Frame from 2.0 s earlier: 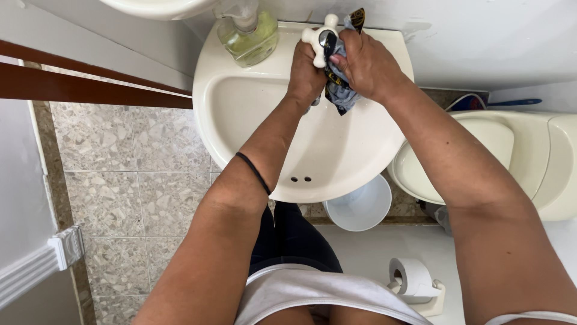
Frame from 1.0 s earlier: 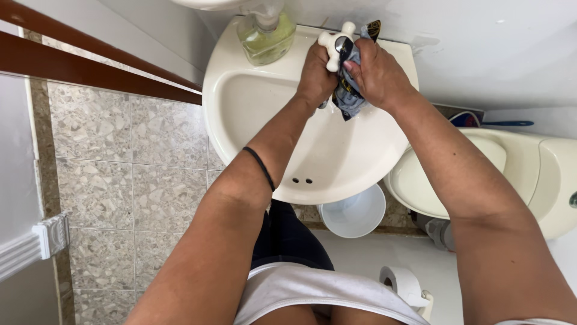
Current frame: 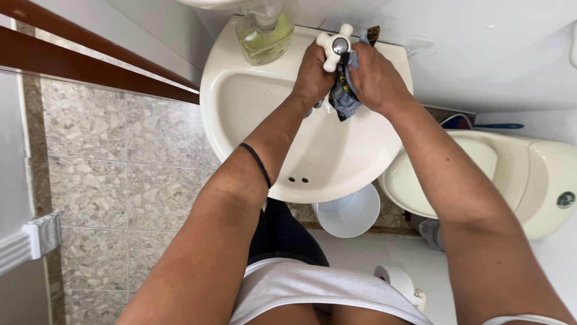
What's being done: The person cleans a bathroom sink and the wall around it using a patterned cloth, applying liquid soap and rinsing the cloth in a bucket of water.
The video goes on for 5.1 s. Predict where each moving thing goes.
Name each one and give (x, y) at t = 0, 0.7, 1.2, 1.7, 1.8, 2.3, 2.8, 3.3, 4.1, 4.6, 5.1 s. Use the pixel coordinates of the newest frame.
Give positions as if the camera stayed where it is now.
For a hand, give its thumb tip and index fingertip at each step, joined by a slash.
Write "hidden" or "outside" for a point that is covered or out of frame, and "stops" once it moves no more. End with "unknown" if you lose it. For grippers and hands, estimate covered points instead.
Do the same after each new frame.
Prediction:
blue-gray cloth with black and yellow pattern: (344, 90) (376, 58) (332, 83) (327, 82) (327, 84) (333, 92) (324, 85) (322, 115) (304, 109) (298, 104) (302, 94)
left hand: (332, 65)/(338, 52) (337, 61)/(338, 44) (343, 64)/(339, 37) (341, 61)/(335, 39) (340, 63)/(333, 40) (342, 64)/(335, 44) (339, 61)/(336, 39) (322, 123)/(317, 95) (296, 103)/(297, 107) (292, 90)/(293, 98) (294, 66)/(303, 67)
right hand: (353, 68)/(358, 49) (430, 24)/(418, 13) (339, 68)/(343, 59) (323, 64)/(337, 56) (324, 66)/(335, 58) (329, 55)/(328, 49) (331, 66)/(331, 65) (321, 127)/(329, 131) (330, 98)/(324, 93) (313, 82)/(315, 79) (347, 20)/(355, 23)

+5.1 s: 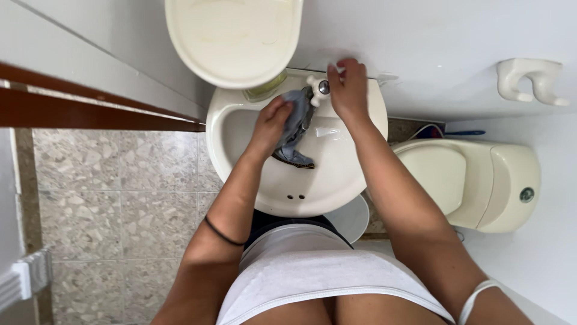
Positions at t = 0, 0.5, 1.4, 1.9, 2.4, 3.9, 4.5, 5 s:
left hand: (288, 105)/(295, 105) (307, 95)/(309, 97) (315, 94)/(315, 93) stops
right hand: (328, 69)/(335, 69) (326, 65)/(323, 77) (327, 67)/(323, 75) (328, 69)/(322, 72) (328, 67)/(322, 70) (328, 69)/(325, 76) stops

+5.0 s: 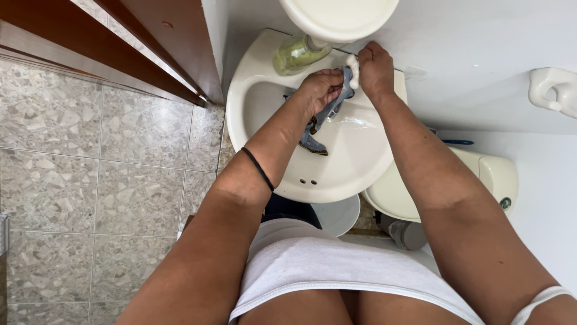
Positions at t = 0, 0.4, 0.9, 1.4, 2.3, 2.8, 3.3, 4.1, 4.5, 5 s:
blue-gray cloth with black and yellow pattern: (323, 116) (323, 119) (319, 118) (321, 115) (305, 102) (303, 101) (303, 102) (324, 113) (302, 106) (317, 117)
left hand: (345, 75)/(344, 74) (345, 80)/(344, 79) (349, 82)/(349, 79) (347, 80)/(346, 78) (351, 46)/(348, 59) (344, 45)/(348, 60) (341, 52)/(348, 61) (341, 79)/(342, 75) (350, 66)/(344, 69) (342, 68)/(344, 65)

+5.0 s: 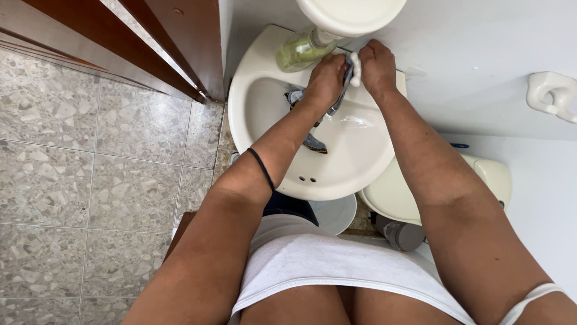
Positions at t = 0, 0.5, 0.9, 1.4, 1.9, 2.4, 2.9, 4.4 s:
left hand: (344, 65)/(346, 63) (347, 65)/(345, 66) (347, 66)/(344, 69) (349, 72)/(348, 71) (347, 74)/(350, 73) (347, 73)/(350, 71) (349, 74)/(352, 75) (348, 70)/(354, 75)

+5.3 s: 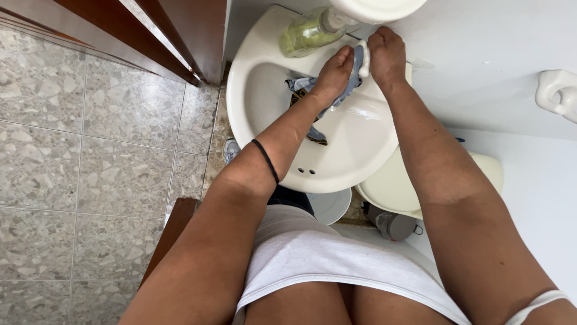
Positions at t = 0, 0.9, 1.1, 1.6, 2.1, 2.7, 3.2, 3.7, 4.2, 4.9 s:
blue-gray cloth with black and yellow pattern: (325, 104) (335, 106) (337, 107) (336, 106) (337, 106) (337, 104) (337, 105) (338, 104) (313, 102) (313, 88)
left hand: (355, 53)/(360, 60) (358, 71)/(357, 93) (363, 67)/(358, 93) (365, 66)/(360, 89) (363, 67)/(361, 88) (366, 61)/(355, 94) (364, 66)/(355, 95) (363, 68)/(359, 89) (370, 81)/(361, 80) (361, 78)/(361, 74)

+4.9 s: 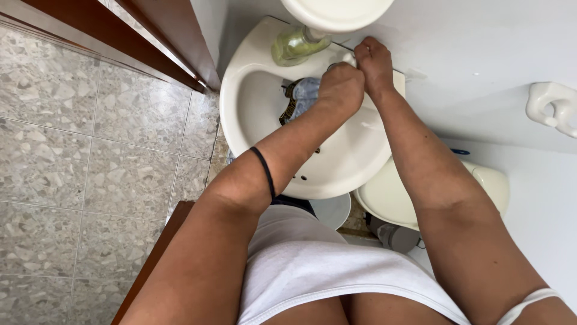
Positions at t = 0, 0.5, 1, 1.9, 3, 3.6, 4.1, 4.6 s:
blue-gray cloth with black and yellow pattern: (304, 96) (304, 93) (306, 90) (300, 93) (338, 130) (345, 119) (351, 103) (355, 105)
left hand: (350, 87)/(351, 84) (349, 85)/(350, 84) (349, 86)/(350, 83) (348, 87)/(343, 79) (353, 114)/(350, 118) (342, 80)/(342, 56) (340, 84)/(345, 55) (340, 83)/(352, 53)
right hand: (361, 49)/(357, 55) (360, 48)/(358, 57) (362, 46)/(358, 54) (360, 47)/(358, 55) (344, 132)/(343, 121) (369, 74)/(368, 70) (369, 51)/(354, 50) (368, 53)/(357, 56)

